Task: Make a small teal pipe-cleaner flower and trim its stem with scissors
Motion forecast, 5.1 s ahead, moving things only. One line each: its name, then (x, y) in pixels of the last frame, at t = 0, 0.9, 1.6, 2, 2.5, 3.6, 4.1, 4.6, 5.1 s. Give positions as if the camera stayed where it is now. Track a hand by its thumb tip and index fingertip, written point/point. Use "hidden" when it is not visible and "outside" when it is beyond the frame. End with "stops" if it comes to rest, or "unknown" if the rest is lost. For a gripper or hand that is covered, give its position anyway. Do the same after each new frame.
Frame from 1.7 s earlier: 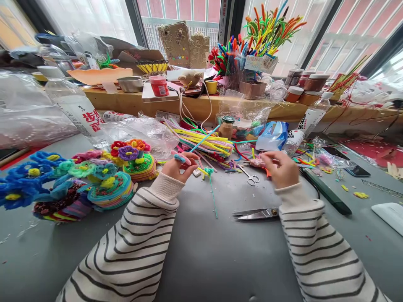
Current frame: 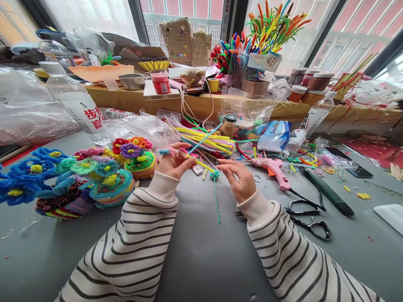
short yellow pipe-cleaner piece: (203, 164) (211, 168) (213, 166) (212, 176) (213, 175) stops
left hand: (197, 159)/(189, 146) (196, 159)/(191, 152) (195, 159)/(188, 145) (205, 177)/(208, 179) (210, 176)/(206, 178) (209, 178)/(208, 178) (208, 176)/(213, 176) (209, 177)/(212, 177) (215, 181)/(212, 182)
right hand: (224, 169)/(217, 168) (214, 178)/(216, 184) (221, 173)/(220, 178) (219, 172)/(220, 179) (216, 176)/(218, 179) (223, 170)/(219, 173) (219, 173)/(218, 181) (217, 179)/(216, 181) (218, 175)/(218, 176)

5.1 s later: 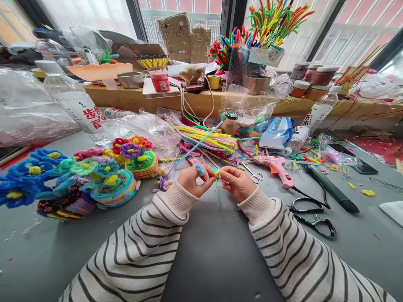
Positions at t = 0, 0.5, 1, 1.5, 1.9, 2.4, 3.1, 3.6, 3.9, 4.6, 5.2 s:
short yellow pipe-cleaner piece: (217, 174) (215, 188) (217, 175) (217, 177) (217, 177) hidden hidden hidden (218, 176) (216, 171) (214, 163)
left hand: (217, 180)/(213, 180) (221, 181)/(216, 184) (217, 180)/(217, 178) (217, 182)/(218, 176) (217, 181)/(216, 178) (212, 178)/(215, 177) (212, 179)/(214, 179) (216, 181)/(213, 180) (218, 179)/(215, 180) (212, 176)/(215, 174) (205, 169)/(212, 163)
right hand: (220, 173)/(220, 175) (221, 173)/(222, 173) (219, 171)/(223, 176) (220, 172)/(222, 180) (218, 174)/(220, 181) (219, 174)/(220, 181) (218, 174)/(219, 183) (220, 173)/(221, 180) (221, 171)/(221, 178) (259, 182)/(262, 183) (245, 180)/(248, 184)

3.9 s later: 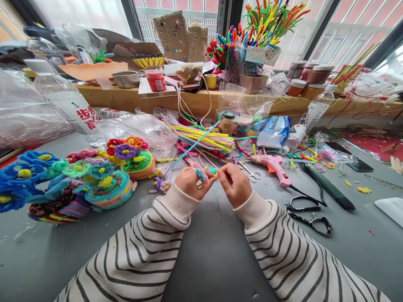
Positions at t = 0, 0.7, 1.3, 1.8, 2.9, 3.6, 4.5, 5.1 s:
short yellow pipe-cleaner piece: (215, 176) (214, 171) (211, 163) (217, 165) (221, 175) (218, 177) (218, 178) (220, 180)
small silver scissors: (250, 174) (250, 174) (245, 176) (228, 193) (224, 193) (226, 190) (225, 190) (225, 194)
left hand: (215, 180)/(212, 180) (209, 177)/(212, 174) (202, 169)/(209, 164) (208, 173)/(208, 170) (212, 179)/(216, 177) (206, 179)/(211, 180) (206, 180)/(212, 180) (210, 181)/(215, 184)
right hand: (218, 172)/(218, 178) (256, 181)/(259, 182) (242, 180)/(246, 183) (226, 206)/(225, 205) (218, 206)/(229, 208) (219, 189)/(232, 208) (219, 188)/(232, 208) (227, 182)/(230, 213)

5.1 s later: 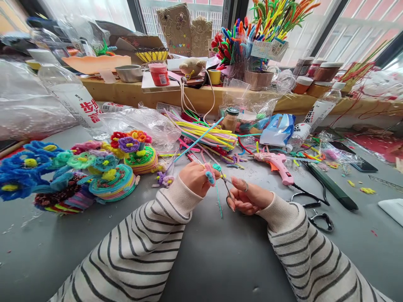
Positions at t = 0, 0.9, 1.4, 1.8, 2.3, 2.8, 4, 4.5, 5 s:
small silver scissors: (229, 188) (230, 188) (232, 185) (237, 181) (236, 186) (239, 174) (235, 179) stops
large black-handled shears: (293, 205) (293, 205) (293, 205) (293, 205) (293, 205) (293, 205) (282, 211) (284, 219) (293, 218)
left hand: (212, 177)/(217, 179) (213, 179)/(219, 181) (209, 177)/(216, 179) (203, 172)/(204, 173) (221, 174)/(218, 167) (219, 172)/(212, 165) (214, 169)/(204, 159) stops
right hand: (230, 177)/(232, 209) (239, 182)/(233, 213) (229, 186)/(244, 202) (238, 179)/(247, 197) (242, 187)/(250, 205) (237, 180)/(240, 193) (264, 211)/(264, 209) (271, 221)/(271, 220) (281, 216)/(280, 213)

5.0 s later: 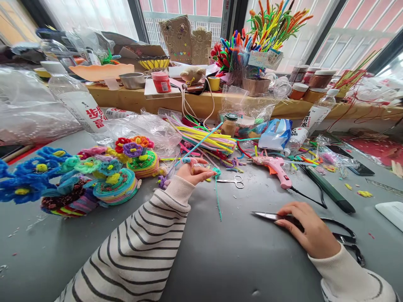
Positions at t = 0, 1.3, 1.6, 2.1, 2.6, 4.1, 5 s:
large black-handled shears: (292, 221) (314, 211) stops
left hand: (216, 173)/(206, 164) (223, 185)/(210, 173) (223, 184)/(213, 172) (223, 183)/(211, 171) (223, 183)/(212, 172) (229, 191)/(218, 173) (225, 188)/(218, 179)
right hand: (280, 219)/(279, 216) (220, 188)/(217, 184) (223, 185)/(219, 182) (226, 183)/(219, 180) (224, 183)/(220, 180) (223, 182)/(226, 190) (226, 181)/(230, 192)

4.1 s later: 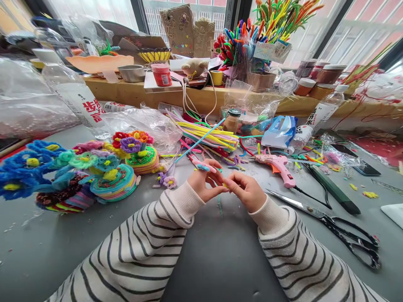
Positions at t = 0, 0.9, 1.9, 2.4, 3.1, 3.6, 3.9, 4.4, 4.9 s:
teal pipe-cleaner flower: (218, 172) (218, 172) (218, 172) (217, 172) (217, 169) (217, 162) (220, 158) (233, 160) (235, 161)
short yellow pipe-cleaner piece: (224, 185) (227, 182) (228, 184) (228, 189) (228, 195) stops
pink hot glue gun: (277, 164) (277, 164) (277, 164) (277, 164) (278, 162) (277, 162) (282, 158) (279, 151) (272, 150)
left hand: (231, 190)/(220, 171) (227, 186)/(220, 178) (225, 187)/(221, 182) (218, 178)/(211, 174) (221, 175)/(213, 180) (215, 167)/(213, 161) (220, 163)/(215, 156) (230, 166)/(218, 153) (232, 168)/(222, 155)
right hand: (225, 181)/(227, 189) (227, 179)/(231, 191) (229, 178)/(231, 189) (223, 193)/(230, 194) (265, 167)/(283, 166) (274, 167)/(284, 165) (278, 164)/(287, 162) (275, 159)/(286, 155) (269, 163)/(280, 153)

